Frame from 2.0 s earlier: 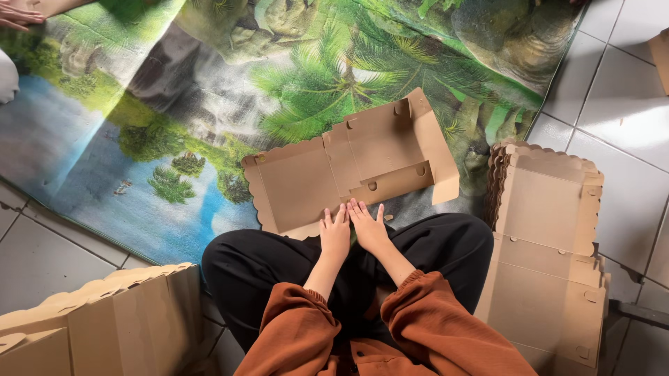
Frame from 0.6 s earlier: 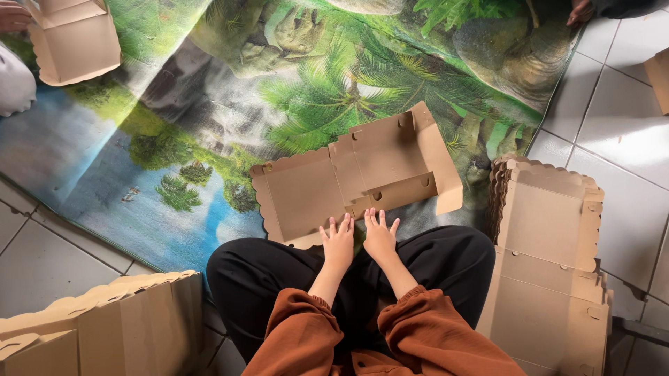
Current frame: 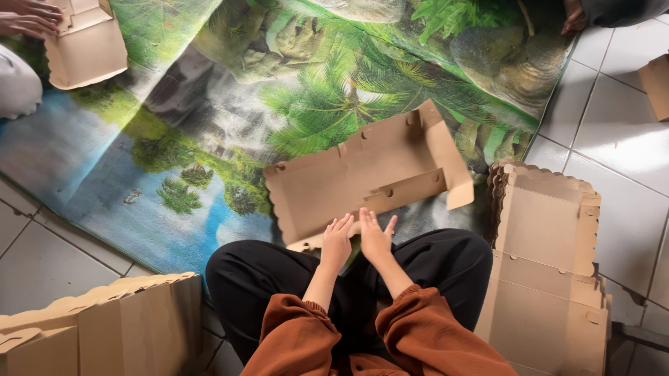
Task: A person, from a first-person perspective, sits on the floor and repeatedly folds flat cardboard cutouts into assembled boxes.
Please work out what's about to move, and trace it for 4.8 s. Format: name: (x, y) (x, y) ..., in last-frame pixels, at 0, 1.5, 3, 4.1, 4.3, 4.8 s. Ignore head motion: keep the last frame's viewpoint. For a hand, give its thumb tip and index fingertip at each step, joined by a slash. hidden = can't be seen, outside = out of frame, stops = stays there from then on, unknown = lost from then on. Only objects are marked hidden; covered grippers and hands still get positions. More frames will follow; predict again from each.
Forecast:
brown cardboard box cutout: (362, 171) (376, 170) (377, 170) (375, 172) (378, 171) (371, 158)
left hand: (343, 238)/(353, 217) (338, 245)/(339, 225) (328, 256)/(326, 233) (324, 242)/(318, 228) (333, 242)/(327, 237) (357, 251)/(357, 245)
right hand: (374, 238)/(363, 209) (358, 247)/(341, 223) (364, 247)/(352, 221) (366, 236)/(359, 229) (342, 244)/(355, 235) (364, 235)/(376, 221)

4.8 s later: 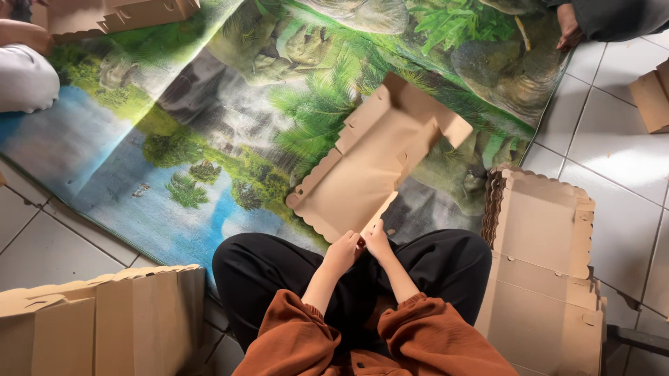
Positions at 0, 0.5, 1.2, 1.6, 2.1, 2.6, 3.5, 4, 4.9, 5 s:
brown cardboard box cutout: (374, 159) (347, 148) stops
left hand: (359, 248)/(359, 242) (352, 242)/(357, 225) (352, 246)/(366, 229) (361, 242)/(370, 230) (362, 240)/(370, 229) (333, 228)/(336, 210) (333, 248)/(323, 221) (336, 237)/(325, 219) (345, 219)/(336, 218) (342, 218)/(333, 215)
right hand: (366, 233)/(377, 220) (384, 212)/(391, 205) (379, 250)/(374, 231) (381, 242)/(378, 222) (379, 245)/(377, 229) (380, 243)/(377, 228) (378, 241)/(376, 228) (377, 228)/(376, 233) (376, 212)/(383, 213) (376, 212)/(385, 210)

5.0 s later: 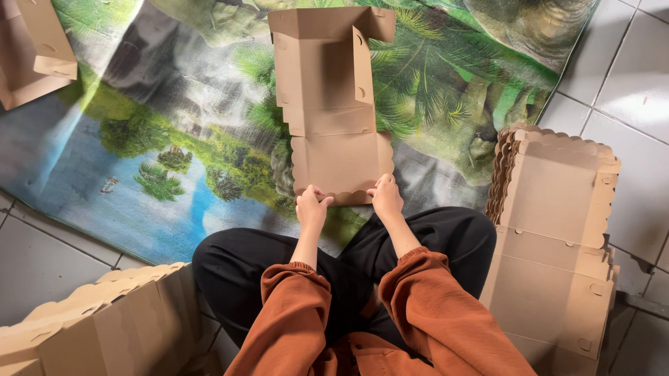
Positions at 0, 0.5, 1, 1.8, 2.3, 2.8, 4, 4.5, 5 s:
brown cardboard box cutout: (333, 119) (331, 120) (334, 121) (327, 127) (318, 136) (310, 162) (313, 155) (327, 173) (327, 168)
left hand: (332, 200)/(321, 197) (332, 200)/(321, 198) (333, 200)/(321, 199) (333, 213)/(329, 212) (366, 233)/(368, 225) (330, 229)/(333, 210) (319, 222)/(312, 196) (347, 220)/(346, 206) (344, 225)/(347, 198)
right hand: (369, 190)/(379, 187) (349, 222)/(332, 200) (375, 220)/(358, 198) (354, 227)/(354, 217) (374, 212)/(388, 199) (403, 190)/(413, 182) (348, 198)/(340, 191) (365, 204)/(357, 194) (373, 226)/(355, 204)

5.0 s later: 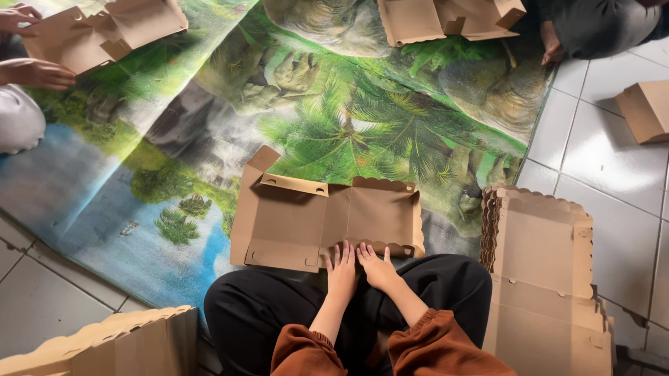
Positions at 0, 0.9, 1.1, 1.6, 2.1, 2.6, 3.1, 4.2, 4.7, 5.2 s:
brown cardboard box cutout: (333, 217) (332, 217) (332, 216) (332, 216) (333, 217) (317, 209) (343, 208) (343, 206) (344, 205) (358, 207)
left hand: (348, 271)/(351, 245) (350, 276)/(355, 245) (349, 276)/(355, 245) (349, 277)/(354, 245) (349, 274)/(354, 245) (295, 256)/(299, 243) (331, 255)/(332, 240) (330, 266)/(340, 240) (333, 257)/(339, 236) (332, 258)/(333, 237)
right hand: (375, 272)/(359, 250) (405, 266)/(403, 251) (399, 266)/(401, 241) (395, 261)/(390, 249) (399, 263)/(398, 257) (374, 250)/(363, 242) (391, 241)/(389, 233) (363, 260)/(345, 233) (364, 257)/(345, 233) (373, 253)/(359, 230)

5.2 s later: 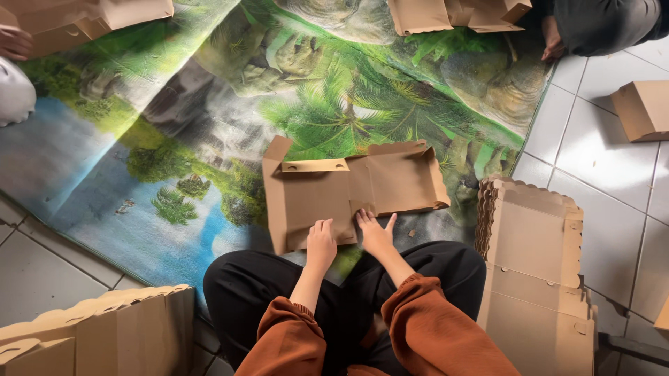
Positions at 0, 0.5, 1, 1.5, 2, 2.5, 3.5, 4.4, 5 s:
brown cardboard box cutout: (356, 191) (375, 187) (373, 184) (375, 182) (375, 182) (376, 183) (360, 172) (352, 175) (351, 175)
left hand: (329, 241)/(330, 220) (313, 244)/(311, 233) (308, 241)/(300, 231) (315, 242)/(313, 230) (324, 246)/(325, 224) (325, 243)/(326, 225) (331, 231)/(335, 215) (329, 234)/(327, 237) (319, 235)/(314, 233)
right hand: (370, 237)/(357, 213) (374, 241)/(365, 229) (352, 258)/(340, 244) (349, 247)/(336, 219) (355, 245)/(339, 218) (381, 237)/(366, 214) (380, 224)/(382, 210) (338, 268)/(340, 257) (345, 273)/(347, 272)

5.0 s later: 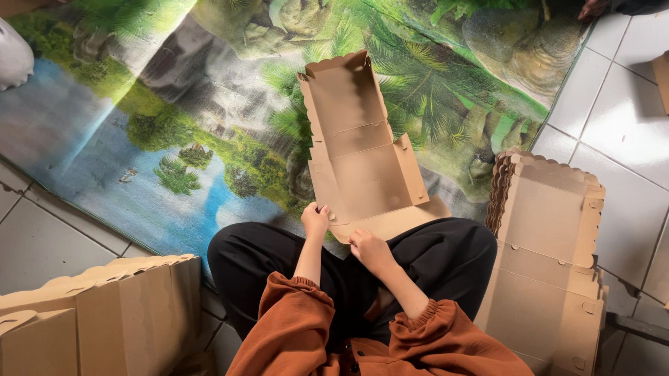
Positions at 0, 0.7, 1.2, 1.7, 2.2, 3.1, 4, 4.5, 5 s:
left hand: (325, 207)/(320, 205) (343, 209)/(334, 206) (347, 209)/(337, 205) (350, 210)/(340, 205) (348, 211)/(338, 205) (346, 211)/(332, 206) stops
right hand: (351, 246)/(353, 246) (351, 201)/(358, 209) (358, 215)/(365, 217) (355, 208)/(359, 212) (353, 210)/(355, 213) (343, 215)/(345, 215) (347, 218)/(345, 212) stops

